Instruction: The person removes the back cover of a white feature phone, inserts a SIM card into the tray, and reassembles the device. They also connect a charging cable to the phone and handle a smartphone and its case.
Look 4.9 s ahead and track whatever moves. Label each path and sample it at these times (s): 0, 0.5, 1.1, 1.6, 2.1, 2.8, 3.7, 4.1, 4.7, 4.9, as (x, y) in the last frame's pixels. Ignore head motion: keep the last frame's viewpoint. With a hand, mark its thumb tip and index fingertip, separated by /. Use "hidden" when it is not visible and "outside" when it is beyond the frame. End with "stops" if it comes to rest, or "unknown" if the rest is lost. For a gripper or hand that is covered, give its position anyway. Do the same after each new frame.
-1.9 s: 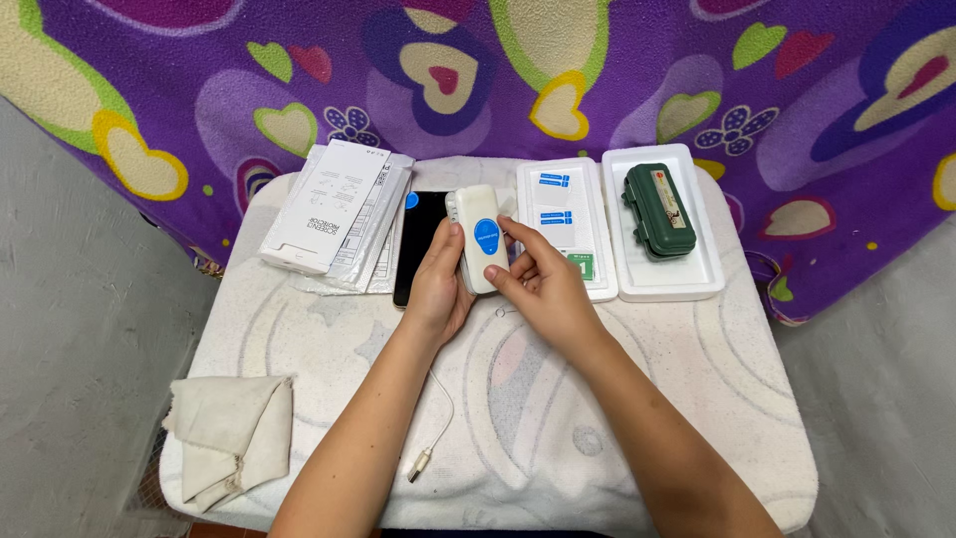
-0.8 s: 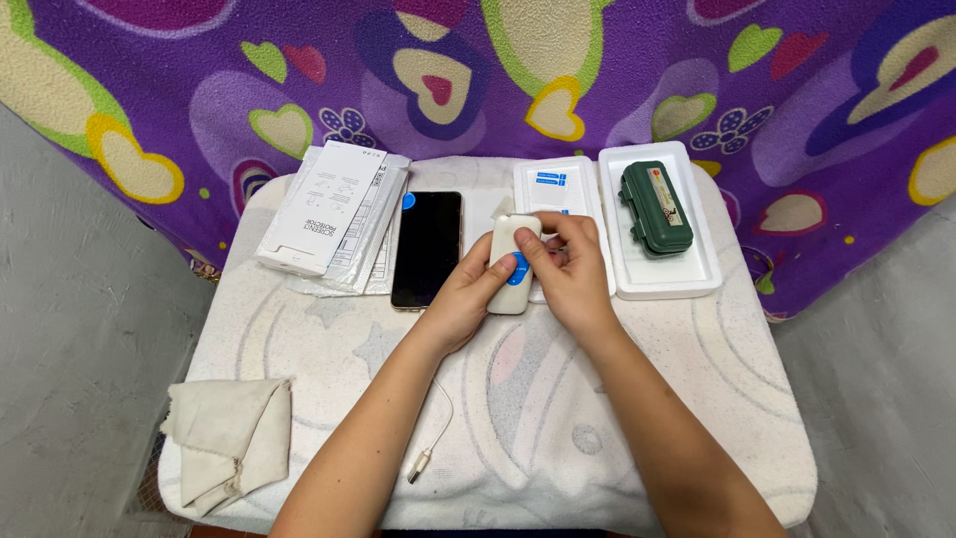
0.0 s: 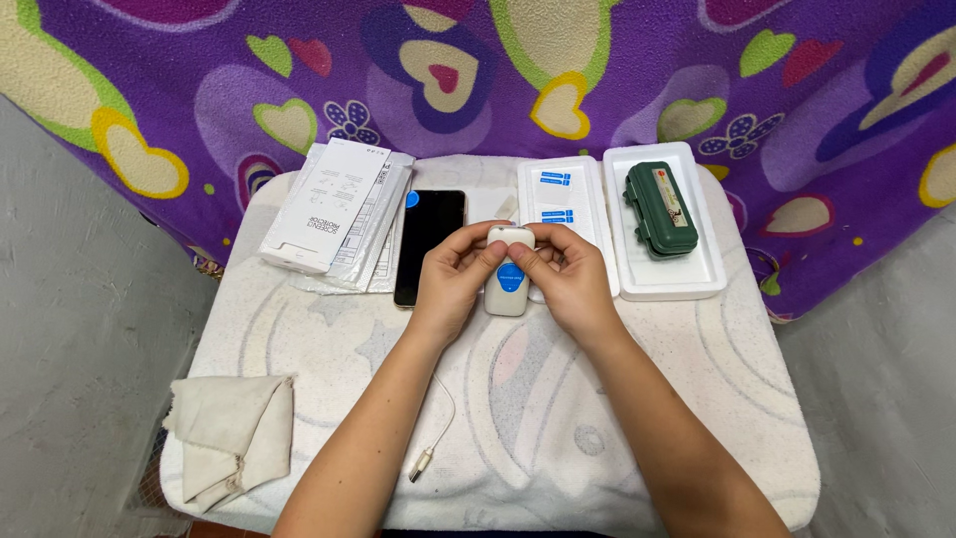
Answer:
white feature phone: (508, 271) (510, 266) (505, 262) (501, 250) (502, 253) (501, 252) (516, 258) (516, 254) (510, 243) (510, 248)
left hand: (503, 245)/(506, 226) (504, 249)/(507, 232) (491, 241)/(495, 226) (467, 230)/(471, 215) (497, 248)/(493, 227) (492, 247)/(487, 226) (518, 262)/(515, 245) (516, 262)/(512, 247) (493, 240)/(499, 224) (497, 243)/(500, 215)
right hand: (513, 250)/(512, 235) (514, 253)/(517, 242) (506, 254)/(513, 231) (502, 260)/(505, 242) (502, 265)/(506, 258) (500, 264)/(503, 249) (528, 240)/(521, 235) (523, 241)/(518, 241) (522, 239)/(519, 222) (516, 245)/(515, 224)

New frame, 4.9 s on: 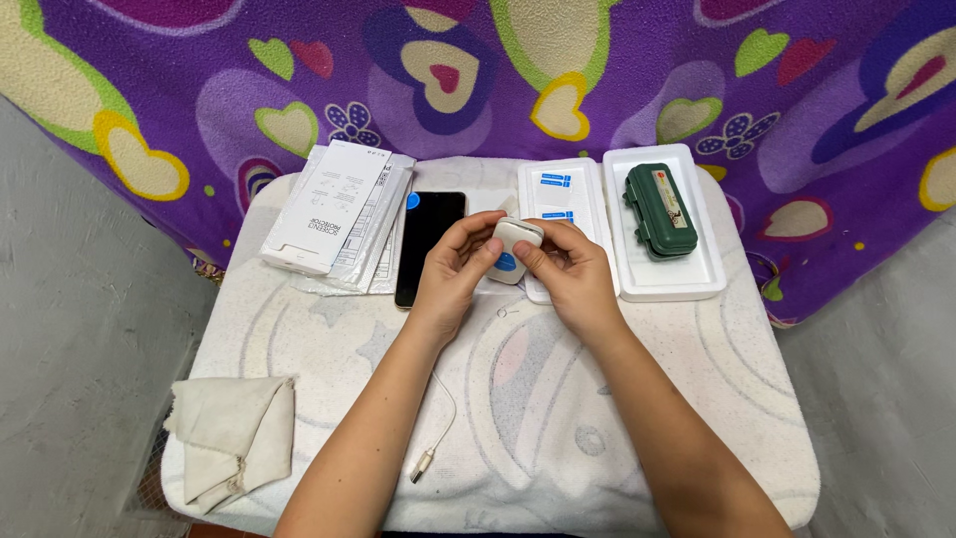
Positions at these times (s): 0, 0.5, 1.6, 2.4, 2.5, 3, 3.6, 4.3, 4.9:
white feature phone: (511, 250) (509, 255) (479, 245) (509, 243) (510, 245) (510, 251) (509, 252) (499, 238) (501, 248)
left hand: (498, 244)/(501, 217) (501, 252)/(506, 230) (443, 222)/(453, 208) (497, 250)/(494, 223) (500, 254)/(496, 224) (502, 257)/(501, 236) (504, 255)/(504, 240) (479, 239)/(474, 223) (507, 259)/(503, 237)
right hand: (517, 246)/(516, 226) (503, 262)/(505, 241) (488, 275)/(493, 248) (510, 255)/(513, 230) (513, 256)/(514, 229) (508, 263)/(514, 248) (508, 262)/(515, 251) (514, 251)/(515, 226) (517, 256)/(512, 232)

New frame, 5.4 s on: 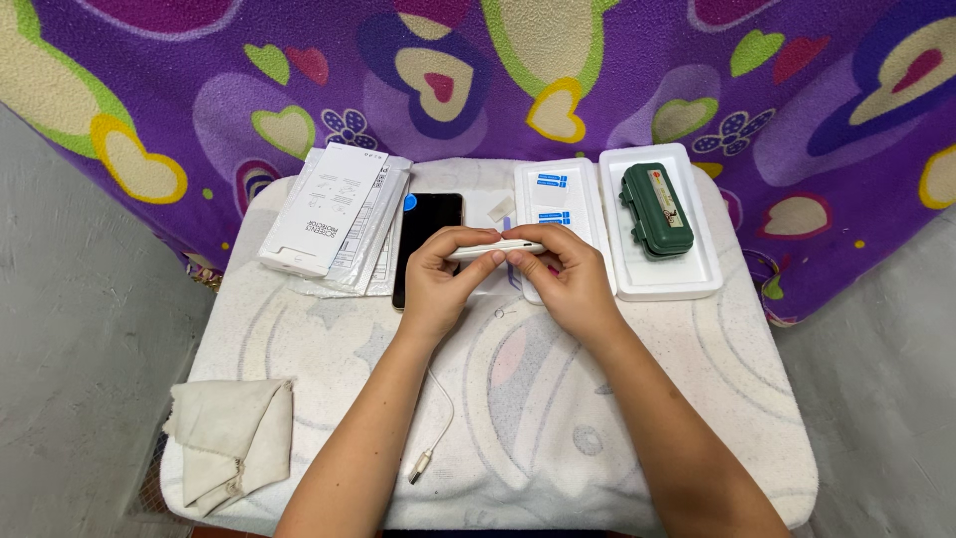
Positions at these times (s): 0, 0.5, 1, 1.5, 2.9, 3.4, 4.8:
white feature phone: (494, 250) (496, 244) (498, 248) (501, 249) (503, 240) (514, 245) (516, 247)
left hand: (500, 256)/(496, 240) (499, 257)/(493, 234) (507, 257)/(502, 239) (447, 220)/(477, 211) (498, 252)/(494, 228) (504, 259)/(509, 227) (507, 261)/(515, 233)
right hand: (511, 255)/(506, 233) (519, 250)/(514, 225) (520, 248)/(512, 233) (538, 230)/(527, 220) (516, 257)/(500, 235) (531, 253)/(510, 240) (530, 254)/(511, 244)

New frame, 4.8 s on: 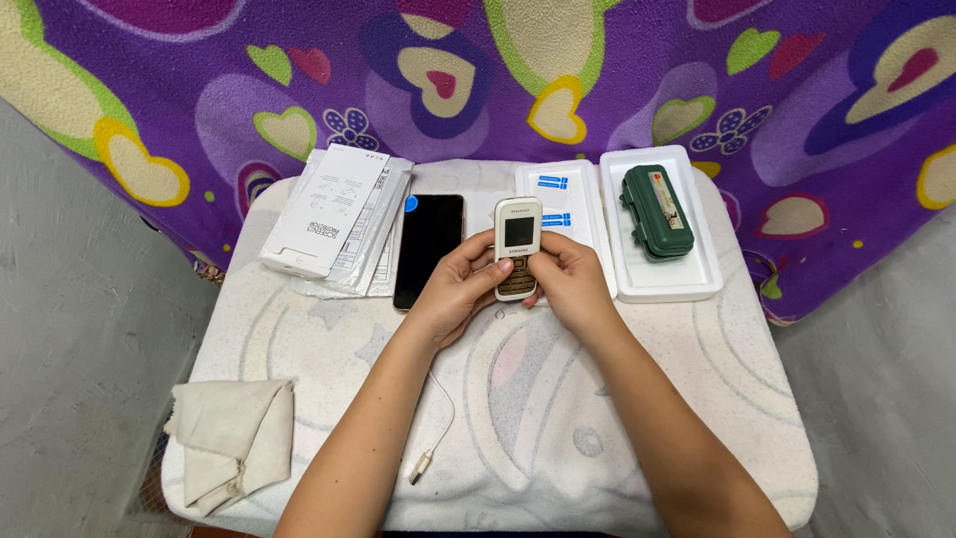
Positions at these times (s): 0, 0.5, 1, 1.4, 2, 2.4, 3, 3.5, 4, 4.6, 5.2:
white feature phone: (517, 248) (517, 249) (517, 250) (514, 247) (507, 243) (457, 218) (487, 261) (487, 266) (482, 272) stops
short white USB cable: (453, 403) (453, 403) (453, 403) (453, 403) (453, 403) (453, 403) (453, 403) (453, 403) (453, 403) (453, 403) (433, 443)
left hand: (508, 262)/(516, 234) (509, 264)/(517, 234) (509, 263)/(517, 234) (505, 261)/(514, 233) (496, 253)/(503, 230) (456, 231)/(438, 197) (488, 261)/(483, 239) (481, 254)/(476, 241) (466, 250)/(463, 242) (377, 277)/(371, 260) (391, 311)/(400, 283)
right hand: (531, 255)/(511, 245) (531, 256)/(511, 246) (529, 255)/(511, 247) (527, 256)/(508, 243) (523, 259)/(509, 239) (538, 239)/(529, 218) (533, 245)/(524, 224) (533, 244)/(524, 224) (509, 273)/(505, 256) (474, 309)/(468, 291) (398, 334)/(424, 333)

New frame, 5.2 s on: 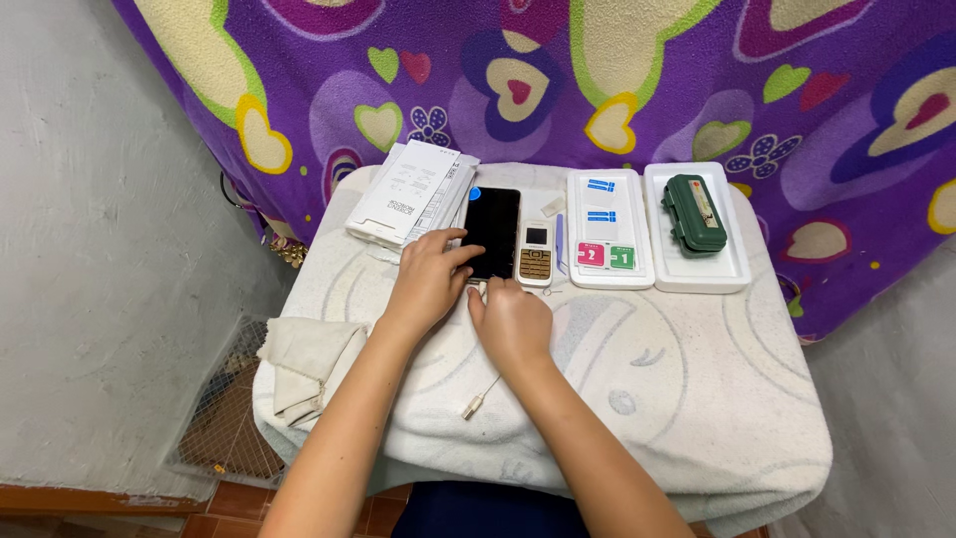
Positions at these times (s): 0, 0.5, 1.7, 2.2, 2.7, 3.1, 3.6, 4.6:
white feature phone: (536, 253) (536, 253) (536, 253) (536, 253) (551, 255) (561, 250) (535, 231) (540, 234)
short white USB cable: (491, 386) (493, 388) (552, 387) (569, 385) (570, 385) (570, 383) (569, 378) (572, 372)
left hand: (470, 270)/(481, 248) (478, 283)/(485, 262) (504, 262)/(501, 241) (555, 265)/(528, 215) (567, 274)/(539, 219) (578, 260)/(558, 206) (539, 215)/(515, 198) (535, 220)/(527, 207)
right hand: (472, 291)/(492, 295) (478, 289)/(492, 293) (533, 291)/(548, 306) (550, 296)/(563, 309) (553, 296)/(566, 310) (557, 293)/(568, 307) (557, 290)/(563, 294) (563, 285)/(571, 277)

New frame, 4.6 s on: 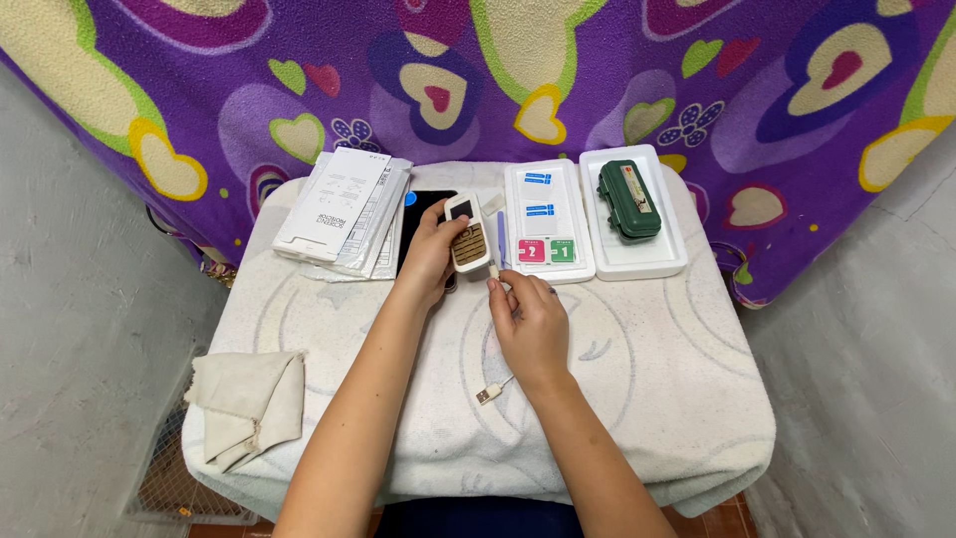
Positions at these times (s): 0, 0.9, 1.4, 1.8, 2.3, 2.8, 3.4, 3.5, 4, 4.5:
white feature phone: (468, 233) (452, 265) (448, 266) (455, 268) (462, 252) (461, 220) stops
short white USB cable: (509, 377) (515, 370) (515, 371) (517, 372) (502, 255) (494, 208) (491, 204) (492, 201) (488, 208) (485, 212)
left hand: (461, 218)/(455, 204) (478, 247)/(489, 237) (474, 251)/(485, 240) (477, 266)/(483, 247) (483, 270)/(480, 219) (487, 229)/(464, 175) (477, 226)/(458, 182) (475, 224)/(457, 181) (481, 229)/(464, 177) (479, 236)/(464, 183)
right hand: (491, 286)/(500, 277) (496, 282)/(499, 270) (493, 285)/(496, 273) (496, 285)/(501, 276) (499, 260)/(506, 250) (496, 216)/(499, 208) (496, 210)/(500, 207) (497, 208)/(501, 212) (495, 206)/(495, 224) (490, 214)/(494, 226)

